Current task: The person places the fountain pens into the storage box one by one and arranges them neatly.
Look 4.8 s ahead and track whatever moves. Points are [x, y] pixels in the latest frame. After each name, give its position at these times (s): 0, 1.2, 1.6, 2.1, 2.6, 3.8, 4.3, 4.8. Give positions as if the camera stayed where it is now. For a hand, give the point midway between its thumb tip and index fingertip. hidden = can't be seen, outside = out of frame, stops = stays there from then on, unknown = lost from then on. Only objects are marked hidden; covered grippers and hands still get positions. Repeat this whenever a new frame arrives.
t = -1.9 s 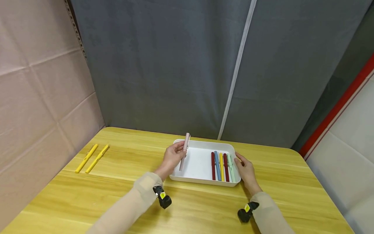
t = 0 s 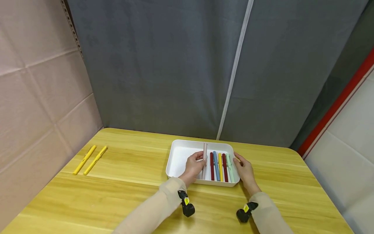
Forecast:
left hand: [206, 158] [209, 160] [208, 161] [206, 162] [208, 163] [207, 165] stops

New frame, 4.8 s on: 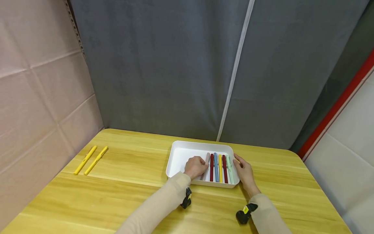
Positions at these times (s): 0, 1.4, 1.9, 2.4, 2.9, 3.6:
left hand: [207, 167] [206, 166] [206, 166] [205, 164] [202, 161] [182, 155]

